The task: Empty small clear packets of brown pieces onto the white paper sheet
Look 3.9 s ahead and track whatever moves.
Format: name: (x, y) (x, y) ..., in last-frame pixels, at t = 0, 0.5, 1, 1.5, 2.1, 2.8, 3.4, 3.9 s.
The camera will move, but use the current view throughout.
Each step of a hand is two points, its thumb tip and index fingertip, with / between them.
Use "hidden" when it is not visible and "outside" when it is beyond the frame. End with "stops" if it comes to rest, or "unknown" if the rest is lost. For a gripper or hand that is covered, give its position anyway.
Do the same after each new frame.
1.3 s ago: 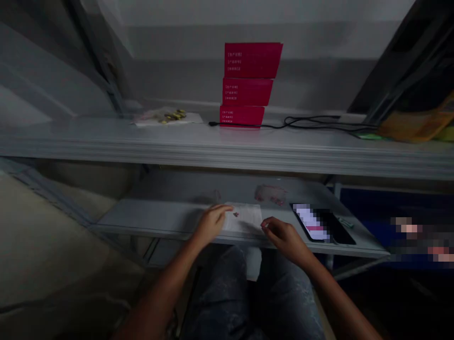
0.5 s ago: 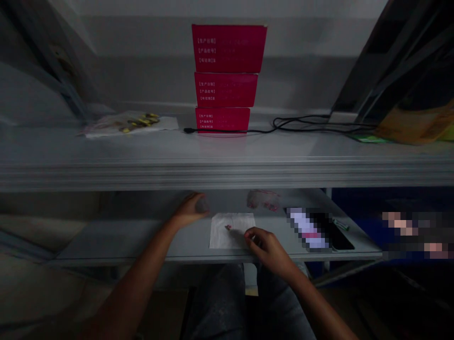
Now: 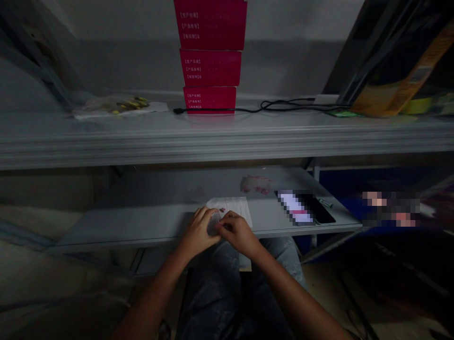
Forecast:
small clear zip packet: (214, 225) (209, 230) (211, 221) (212, 209) (212, 210) stops
left hand: (217, 231)/(221, 215) (219, 237)/(223, 222) (219, 226)/(223, 213) (218, 214)/(215, 201) stops
right hand: (218, 227)/(215, 231) (217, 238)/(212, 232) (217, 236)/(211, 223) (225, 211)/(226, 210) (228, 202)/(225, 203) (226, 210)/(223, 211) (226, 208)/(222, 208) (225, 208)/(224, 208)

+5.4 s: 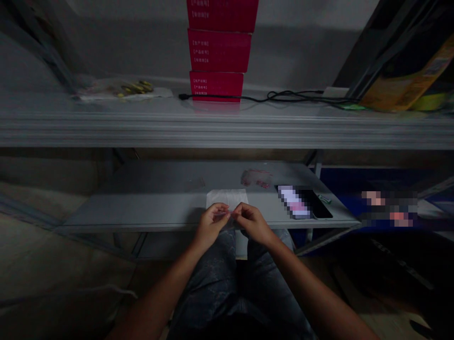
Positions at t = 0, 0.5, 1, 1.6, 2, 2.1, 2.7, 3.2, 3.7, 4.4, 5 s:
small clear zip packet: (227, 220) (228, 219) (226, 216) (226, 218) (219, 219) (222, 219) (251, 175) (255, 178) stops
left hand: (229, 213)/(228, 209) (228, 213)/(224, 205) (220, 208)/(216, 202) (222, 210)/(220, 209) (213, 203)/(211, 201) (217, 203)/(215, 201) (227, 219)/(228, 212) (231, 226)/(234, 216) (254, 286)/(265, 263) (253, 290)/(261, 267) (250, 290)/(260, 269)
right hand: (233, 215)/(238, 218) (236, 216)/(241, 219) (238, 213)/(243, 216) (234, 215)/(236, 219) (235, 215)/(238, 216) (232, 219)/(232, 215) (258, 176)/(258, 169) (254, 224)/(248, 211) (252, 280)/(228, 261) (244, 292)/(227, 255) (244, 297)/(227, 255)

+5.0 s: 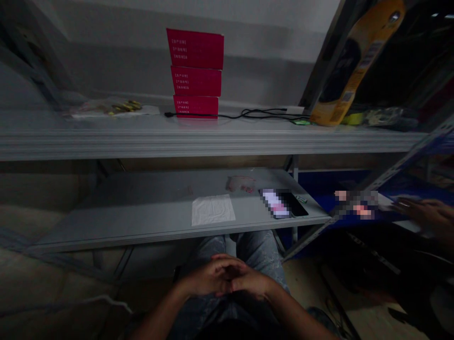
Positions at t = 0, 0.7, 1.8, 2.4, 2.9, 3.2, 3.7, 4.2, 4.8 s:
small clear zip packet: hidden hidden hidden hidden hidden (237, 184) (230, 201) (219, 232) (210, 225)
left hand: (235, 287)/(245, 267) (234, 263)/(243, 255) (211, 251)/(213, 255) (200, 243)/(201, 248) (209, 226)/(216, 225) (214, 227)/(221, 221) (219, 223)/(222, 227) (220, 229)/(217, 238) (204, 227)/(204, 235)
right hand: (230, 294)/(214, 258) (231, 263)/(221, 255) (239, 247)/(234, 239) (254, 243)/(250, 244) (236, 176)/(238, 170) (239, 177)/(239, 178) (235, 197)/(235, 200) (218, 230)/(219, 226) (216, 226)/(223, 217)

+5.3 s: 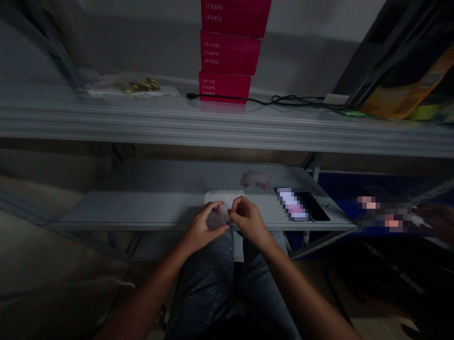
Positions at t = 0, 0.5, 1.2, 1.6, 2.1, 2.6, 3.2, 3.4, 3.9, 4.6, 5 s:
small clear zip packet: (221, 215) (219, 207) (219, 204) (218, 204) (217, 197) (220, 199) (220, 199) (220, 197) (207, 185) (199, 180) (197, 198)
left hand: (225, 224)/(224, 204) (222, 216)/(223, 200) (218, 200)/(221, 199) (217, 197)/(219, 196) (217, 204)/(218, 198) (217, 202)/(219, 195) (215, 204)/(220, 196) (215, 202)/(220, 195) (208, 179)/(211, 182) (197, 176)/(202, 177) (200, 206)/(202, 196)
right hand: (229, 213)/(234, 211) (228, 205)/(220, 206) (224, 202)/(219, 207) (220, 198)/(220, 205) (213, 215)/(220, 190) (212, 215)/(220, 192) (212, 215)/(221, 191) (212, 215)/(221, 191) (215, 209)/(221, 190) (222, 186)/(222, 186) (231, 192)/(228, 191)

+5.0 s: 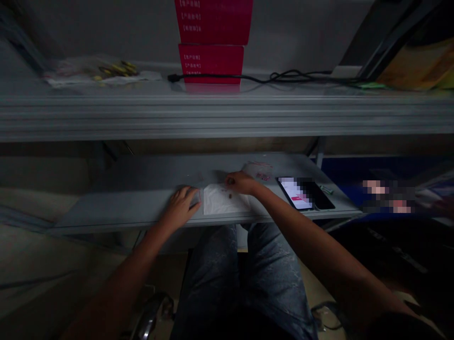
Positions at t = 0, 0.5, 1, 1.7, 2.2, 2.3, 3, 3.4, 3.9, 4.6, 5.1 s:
small clear zip packet: (194, 195) (190, 177) hidden hidden (192, 183) (192, 183) (192, 183) (192, 183) (192, 183) hidden hidden
small clear zip packet: hidden hidden (251, 172) (238, 200) (239, 255) (240, 256) (240, 246) (237, 246) (233, 256) (216, 192) (217, 192)
left hand: (199, 203)/(200, 192) (185, 177)/(191, 169) (200, 183)/(199, 176) (227, 204)/(226, 215) (240, 241)/(238, 256) (242, 244)/(239, 258) (245, 259)/(239, 227) (240, 248)/(240, 230) (237, 240)/(238, 237) (216, 197)/(217, 192) (217, 197)/(219, 193)
right hand: (230, 186)/(228, 185) (254, 170)/(255, 165) (256, 168)/(254, 167) (249, 203)/(250, 204) (241, 253)/(241, 241) (242, 251)/(243, 242) (246, 248)/(247, 244) (244, 253)/(237, 249) (243, 249)/(240, 251) (215, 212)/(216, 184) (215, 211)/(216, 185)

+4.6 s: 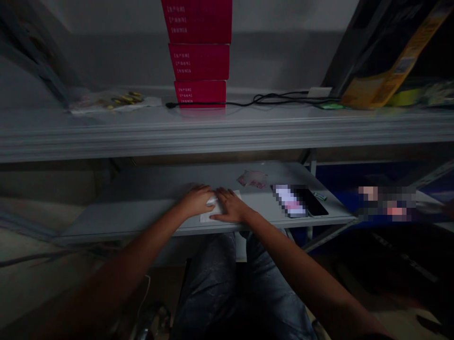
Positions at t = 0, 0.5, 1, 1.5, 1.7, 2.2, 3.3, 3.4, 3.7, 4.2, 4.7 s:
small clear zip packet: (212, 200) (213, 200) (190, 183) (193, 184) (196, 188) (213, 201) (192, 187) (193, 188) (193, 190) (193, 188) hidden
left hand: (213, 205)/(214, 200) (213, 205)/(216, 201) (193, 175)/(197, 181) (197, 175)/(200, 180) (203, 184)/(205, 186) (210, 205)/(214, 198) (194, 190)/(194, 183) (193, 192)/(194, 183) (194, 196)/(196, 187) (193, 195)/(192, 182) (206, 204)/(213, 195)
right hand: (212, 219)/(213, 192) (212, 219)/(213, 194) (213, 214)/(215, 198) (214, 213)/(214, 198) (214, 213)/(214, 198) (214, 213)/(216, 198) (215, 210)/(216, 197) (216, 208)/(217, 196) (227, 194)/(226, 190) (248, 178)/(253, 173) (251, 177)/(253, 172)

